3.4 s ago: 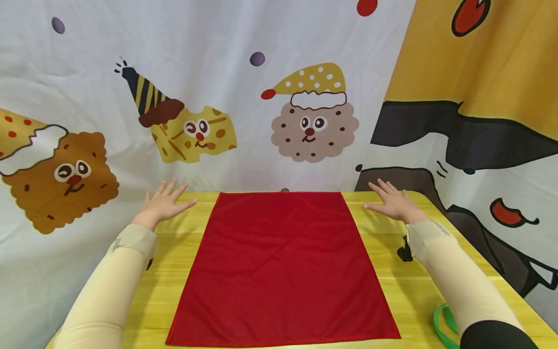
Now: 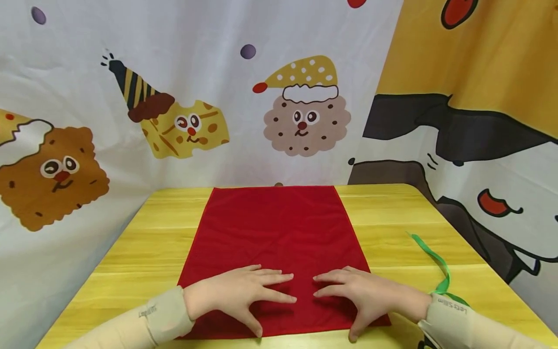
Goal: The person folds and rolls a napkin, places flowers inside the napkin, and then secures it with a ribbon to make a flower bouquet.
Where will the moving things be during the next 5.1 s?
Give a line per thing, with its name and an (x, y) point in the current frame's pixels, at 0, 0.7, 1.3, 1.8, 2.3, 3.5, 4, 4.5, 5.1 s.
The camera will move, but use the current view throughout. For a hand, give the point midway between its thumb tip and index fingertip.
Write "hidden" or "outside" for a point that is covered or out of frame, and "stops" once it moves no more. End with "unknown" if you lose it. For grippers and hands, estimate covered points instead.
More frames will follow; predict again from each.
left hand: (281, 321) (277, 331) (277, 330) (279, 328) (281, 330) (277, 332) (275, 327) (264, 320) (261, 314)
right hand: (332, 320) (349, 332) (348, 325) (347, 316) (345, 306) (354, 271) (354, 255) (346, 239) (336, 225)

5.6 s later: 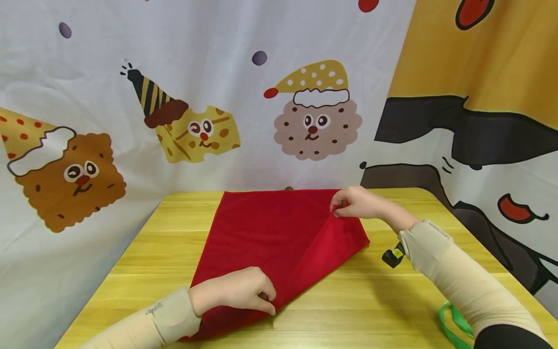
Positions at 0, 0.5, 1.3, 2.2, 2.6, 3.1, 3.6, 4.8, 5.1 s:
red cloth napkin: (279, 252) (275, 251) (270, 250) (267, 246) (265, 244) (260, 242) (257, 242) (251, 239) (250, 238)
left hand: (267, 311) (259, 306) (249, 294) (241, 280) (237, 273) (232, 273) (224, 267) (216, 262) (215, 261)
right hand: (336, 215) (323, 206) (307, 193) (294, 179) (290, 174) (280, 171) (274, 168) (264, 169) (261, 170)

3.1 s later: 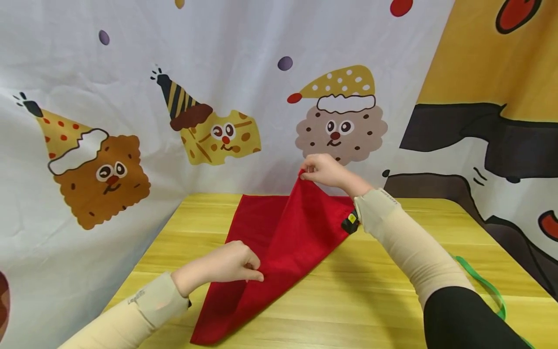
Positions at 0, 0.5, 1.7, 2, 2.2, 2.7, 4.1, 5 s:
red cloth napkin: (281, 248) (277, 247) (270, 245) (269, 243) (268, 243) (266, 240) (261, 238) (261, 238)
left hand: (253, 279) (246, 272) (237, 267) (236, 265) (235, 265) (228, 262) (220, 268) (219, 270)
right hand: (302, 176) (296, 173) (285, 174) (282, 175) (280, 175) (276, 176) (265, 180) (259, 195)

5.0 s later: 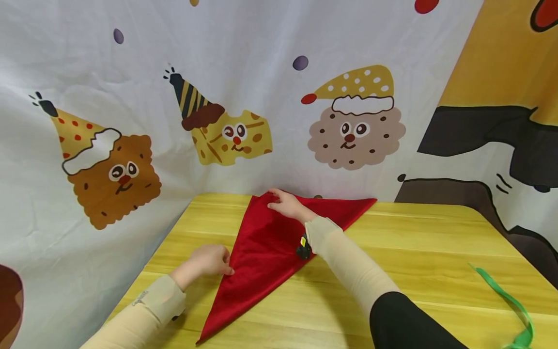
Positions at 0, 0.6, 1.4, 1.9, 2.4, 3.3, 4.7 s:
left hand: (229, 274) (229, 273) (229, 272) (228, 272) (223, 275) (216, 298) (220, 299)
right hand: (270, 198) (266, 201) (263, 206) (262, 214) (245, 257) (227, 325) (228, 334)

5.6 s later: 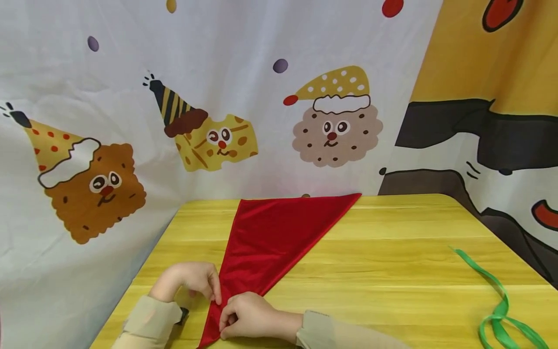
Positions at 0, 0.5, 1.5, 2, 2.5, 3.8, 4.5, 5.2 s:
left hand: (213, 303) (214, 302) (211, 309) (213, 309) (210, 312) (224, 296) (226, 297) (227, 301)
right hand: (222, 338) (220, 340) (224, 317) (227, 308) (230, 302) (240, 285) (251, 297) (255, 300)

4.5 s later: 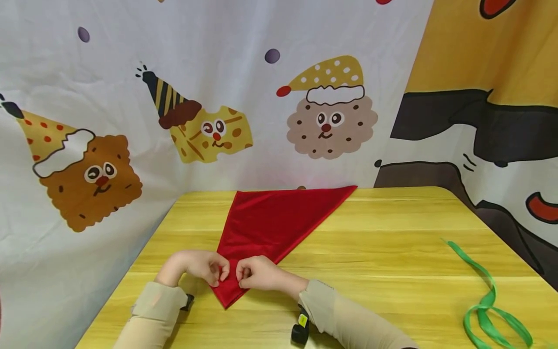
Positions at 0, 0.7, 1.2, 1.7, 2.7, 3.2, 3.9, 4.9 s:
left hand: (217, 285) (219, 289) (220, 291) (220, 288) (227, 276) (238, 264) (252, 261) (239, 251)
right hand: (242, 285) (246, 288) (247, 288) (248, 287) (244, 289) (249, 273) (261, 263) (257, 279)

